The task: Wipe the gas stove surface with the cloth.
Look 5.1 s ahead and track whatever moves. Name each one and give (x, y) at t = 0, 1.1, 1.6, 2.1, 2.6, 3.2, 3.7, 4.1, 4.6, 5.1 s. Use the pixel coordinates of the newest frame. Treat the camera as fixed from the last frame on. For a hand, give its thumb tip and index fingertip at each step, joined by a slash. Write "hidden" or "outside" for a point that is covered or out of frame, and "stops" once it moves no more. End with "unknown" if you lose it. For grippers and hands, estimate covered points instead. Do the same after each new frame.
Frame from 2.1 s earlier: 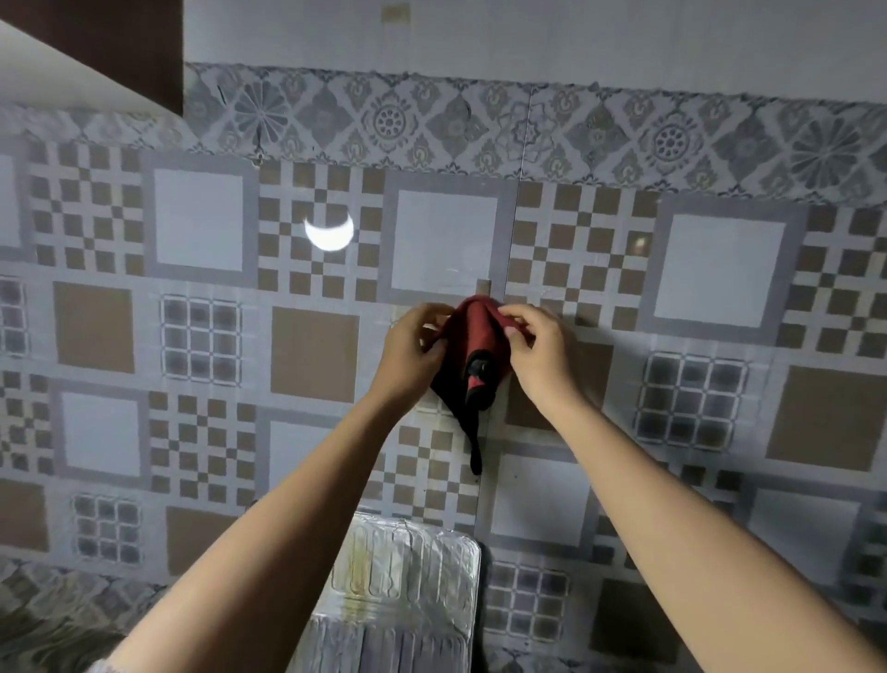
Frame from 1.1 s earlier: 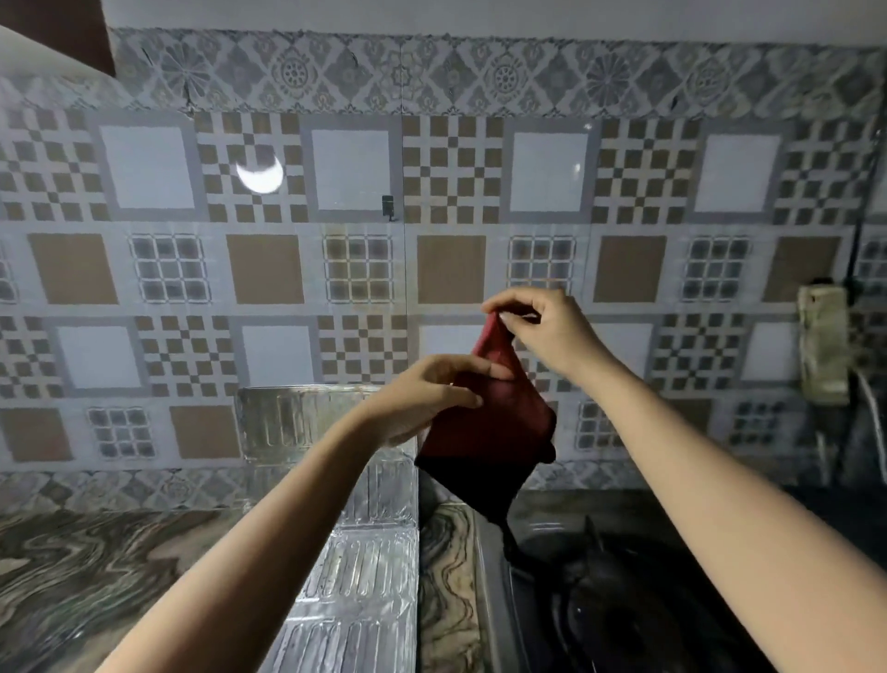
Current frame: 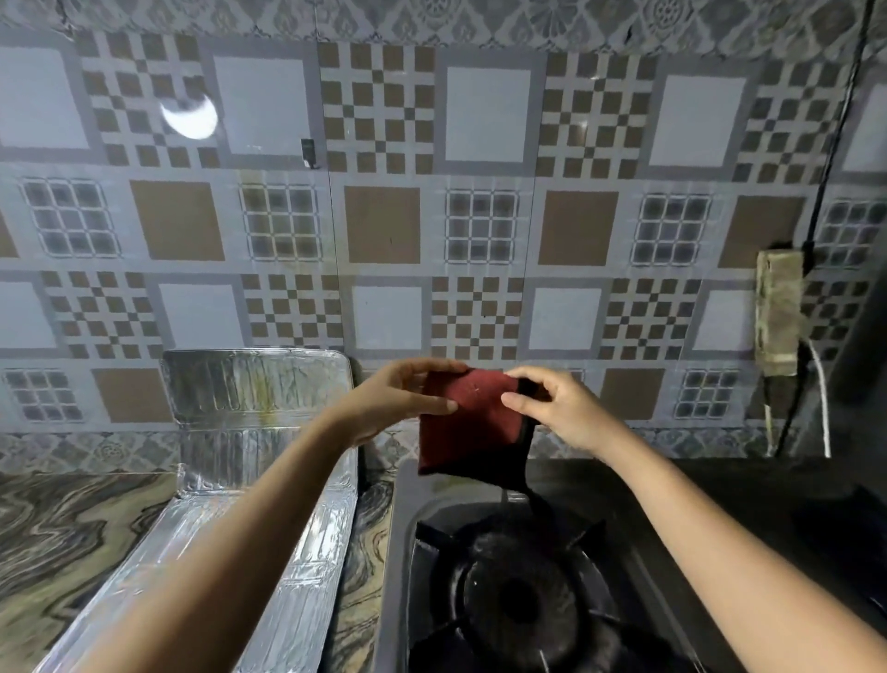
red cloth with black trim: (475, 423) (444, 475) (435, 481) (458, 472) (526, 471) (684, 473) (775, 460) (848, 467) (861, 472) (877, 477)
left hand: (452, 410)/(469, 371) (405, 507)/(396, 469) (400, 518)/(406, 486) (410, 490)/(403, 471) (455, 475)/(435, 453) (604, 479)/(585, 463) (729, 476)/(705, 454) (776, 473)/(751, 455) stops
right hand: (495, 395)/(491, 376) (468, 452)/(451, 447) (420, 481)/(402, 459) (441, 468)/(432, 449) (509, 464)/(497, 448) (665, 470)/(643, 447) (764, 459)/(739, 440) (832, 467)/(805, 441) (840, 448)/(828, 437) (869, 479)/(839, 447)

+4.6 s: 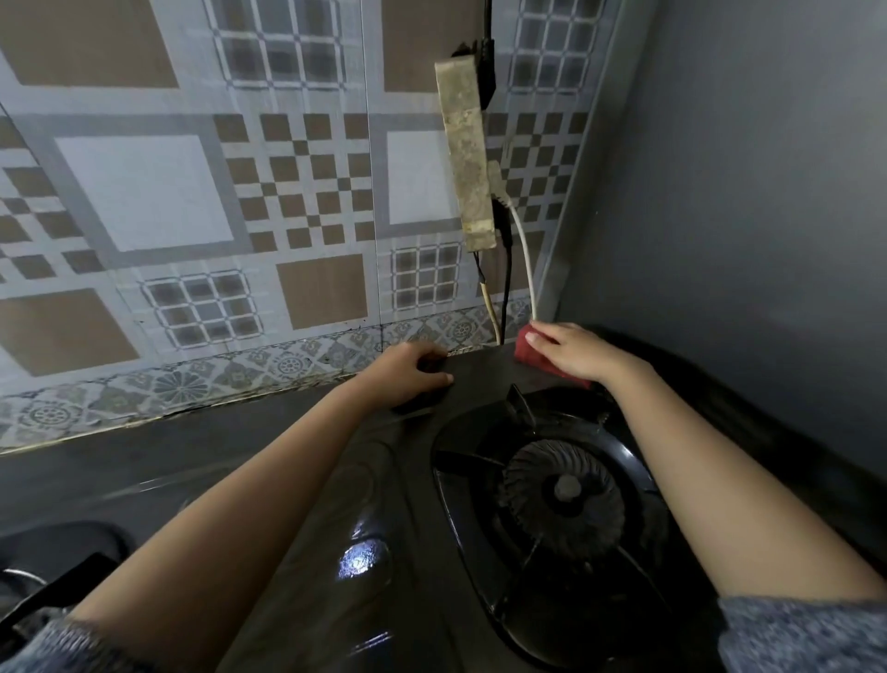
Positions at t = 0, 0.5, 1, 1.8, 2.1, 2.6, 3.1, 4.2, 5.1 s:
red cloth with black trim: (546, 354) (547, 363) (499, 369) (352, 425) (273, 465) (222, 537) (332, 458) (332, 622) (293, 647)
left hand: (452, 376)/(447, 352) (446, 379)/(443, 353) (353, 409)/(353, 371) (129, 481)/(162, 419) (109, 489)/(143, 422) (145, 482)/(169, 419) (227, 494)/(258, 426) (213, 553)/(265, 479) (236, 552)/(281, 479)
right hand: (526, 332)/(528, 316) (537, 369)/(524, 332) (494, 387)/(472, 353) (327, 427)/(339, 390) (244, 462)/(265, 421) (206, 548)/(197, 499) (310, 460)/(329, 419) (300, 626)/(349, 545) (269, 657)/(282, 572)

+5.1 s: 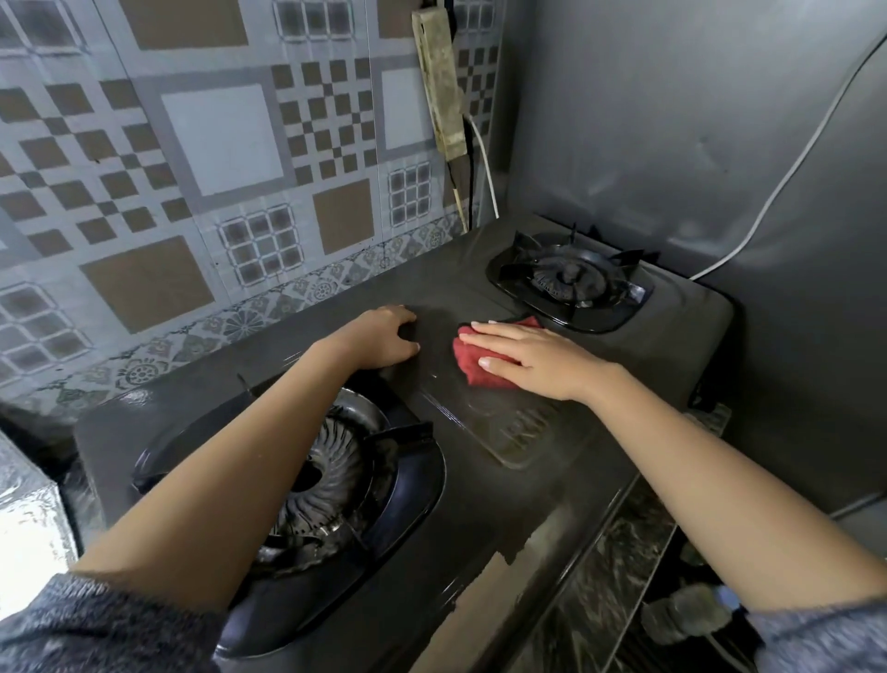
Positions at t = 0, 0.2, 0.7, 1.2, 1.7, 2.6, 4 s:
red cloth with black trim: (489, 354) (495, 334) (550, 373) (489, 394) (552, 446) (578, 373) (680, 327)
left hand: (419, 343)/(416, 309) (423, 345)/(419, 309) (444, 379)/(448, 341) (432, 381)/(439, 342) (440, 376)/(443, 341) (453, 384)/(455, 347) (560, 331)/(533, 307)
right hand: (482, 358)/(461, 332) (487, 336)/(475, 309) (539, 372)/(539, 342) (477, 399)/(465, 364) (541, 454)/(515, 417) (565, 370)/(569, 341) (686, 328)/(654, 313)

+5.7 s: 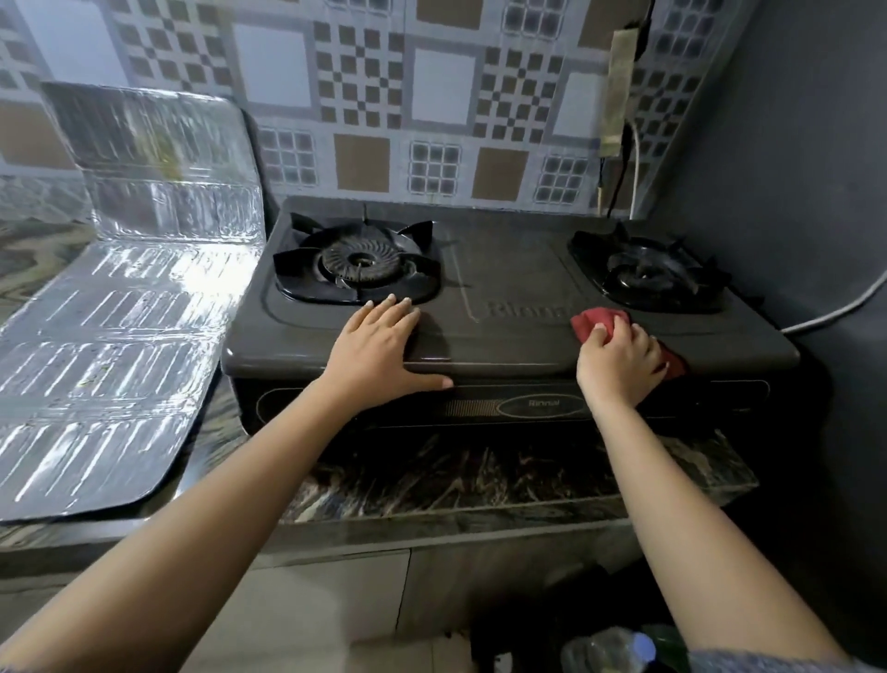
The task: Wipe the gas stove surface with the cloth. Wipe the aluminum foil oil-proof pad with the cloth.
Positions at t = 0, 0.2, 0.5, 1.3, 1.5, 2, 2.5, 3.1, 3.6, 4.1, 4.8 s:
red cloth with black trim: (613, 337) (581, 325) (521, 302) (370, 336) (310, 334) (243, 323) (261, 369) (436, 365) (549, 369) (531, 345) (133, 279)
left hand: (453, 381)/(417, 298) (414, 376)/(356, 293) (347, 374)/(244, 306) (285, 389)/(200, 350) (281, 399)/(214, 359) (277, 413)/(232, 377) (275, 418)/(237, 379) (272, 417)/(232, 380) (275, 415)/(234, 379) (252, 421)/(240, 377) outside
right hand: (602, 328)/(618, 317) (574, 313)/(588, 302) (512, 293)/(517, 280) (354, 334)/(351, 309) (296, 334)/(291, 309) (226, 323)/(216, 303) (268, 394)/(230, 357) (432, 392)/(418, 344) (547, 384)/(547, 342) (526, 335)/(539, 302) (107, 272)/(101, 243)

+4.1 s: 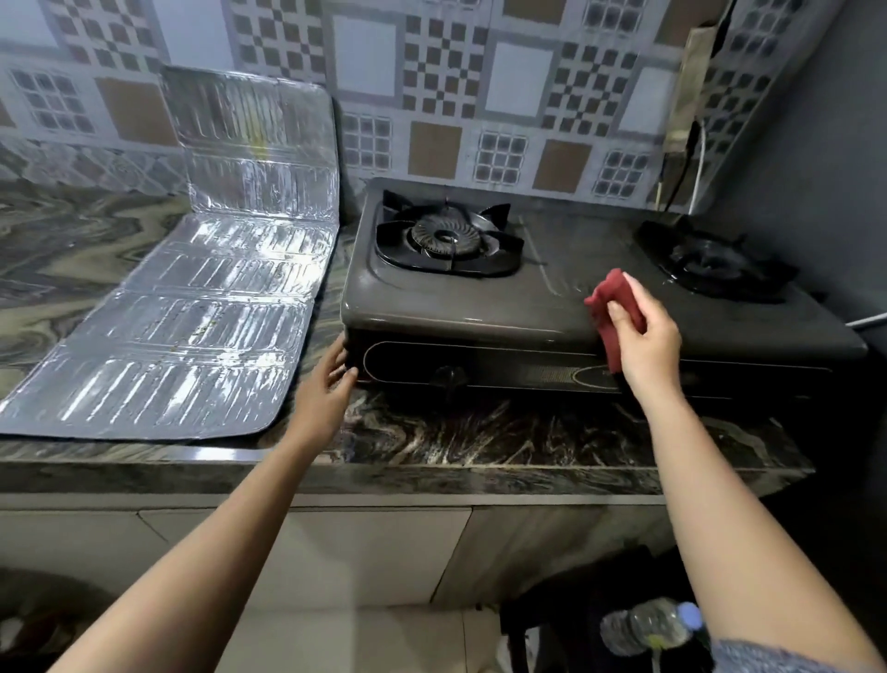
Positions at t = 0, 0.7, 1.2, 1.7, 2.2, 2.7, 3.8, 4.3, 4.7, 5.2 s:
red cloth with black trim: (615, 316) (271, 237) (267, 265) (275, 317) (233, 314) (160, 306) (228, 346) (219, 347) (126, 341) (245, 361)
left hand: (357, 370)/(346, 332) (77, 353)/(69, 327) (78, 348)/(75, 324) (62, 345)/(81, 322) (62, 346)/(78, 319) (71, 349)/(78, 319) (74, 350)/(76, 320) (36, 378)/(49, 344) (0, 387)/(32, 351) (10, 388)/(36, 356)
right hand: (613, 306)/(624, 278) (252, 230)/(247, 205) (258, 258)/(261, 238) (267, 314)/(282, 299) (207, 304)/(233, 288) (128, 301)/(148, 283) (203, 338)/(231, 321) (192, 336)/(219, 321) (92, 340)/(109, 319) (226, 360)/(246, 340)

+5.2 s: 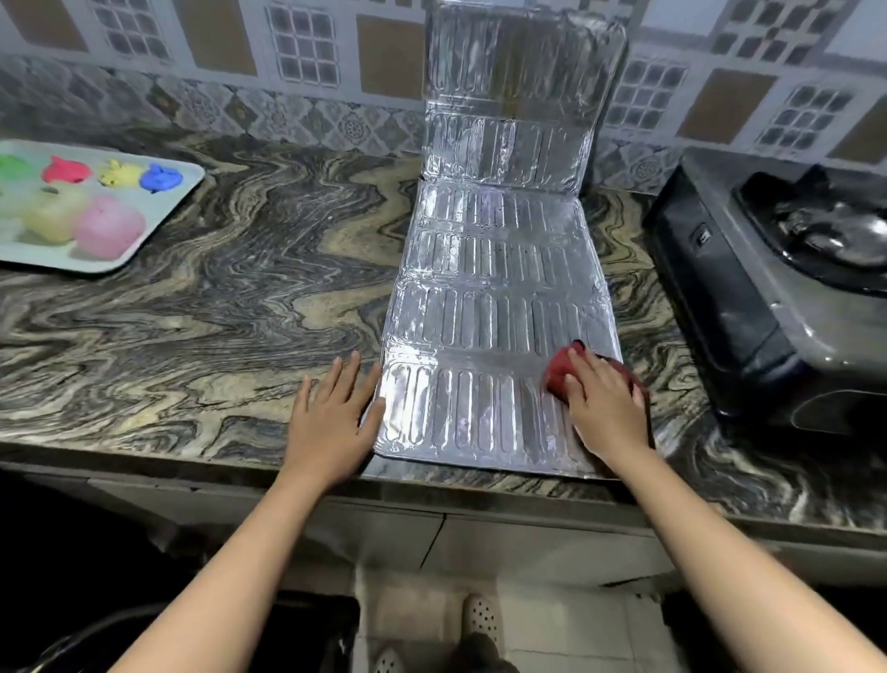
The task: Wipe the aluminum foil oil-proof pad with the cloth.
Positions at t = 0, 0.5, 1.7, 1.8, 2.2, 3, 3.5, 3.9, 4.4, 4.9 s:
red cloth with black trim: (585, 377) (509, 400) (568, 437) (567, 438) (574, 462) (569, 407) (603, 391) (617, 392) (629, 369) (587, 396)
ribbed aluminum foil pad: (499, 235) (499, 235) (499, 235) (499, 235) (469, 251) (464, 256) (497, 311) (486, 332) (487, 331) (502, 355)
left hand: (382, 400)/(378, 358) (380, 398)/(377, 358) (376, 401)/(377, 364) (375, 406)/(376, 368) (381, 460)/(371, 414) (425, 398)/(408, 357) (431, 521)/(412, 472) (429, 562)/(416, 516) (451, 444)/(425, 397) (438, 464)/(419, 429)
right hand: (570, 375)/(573, 349) (479, 395)/(491, 363) (555, 440)/(534, 414) (556, 441)/(537, 414) (574, 466)/(559, 434) (570, 403)/(568, 383) (610, 389)/(603, 372) (630, 391)/(618, 375) (644, 367)/(633, 351) (604, 385)/(600, 368)

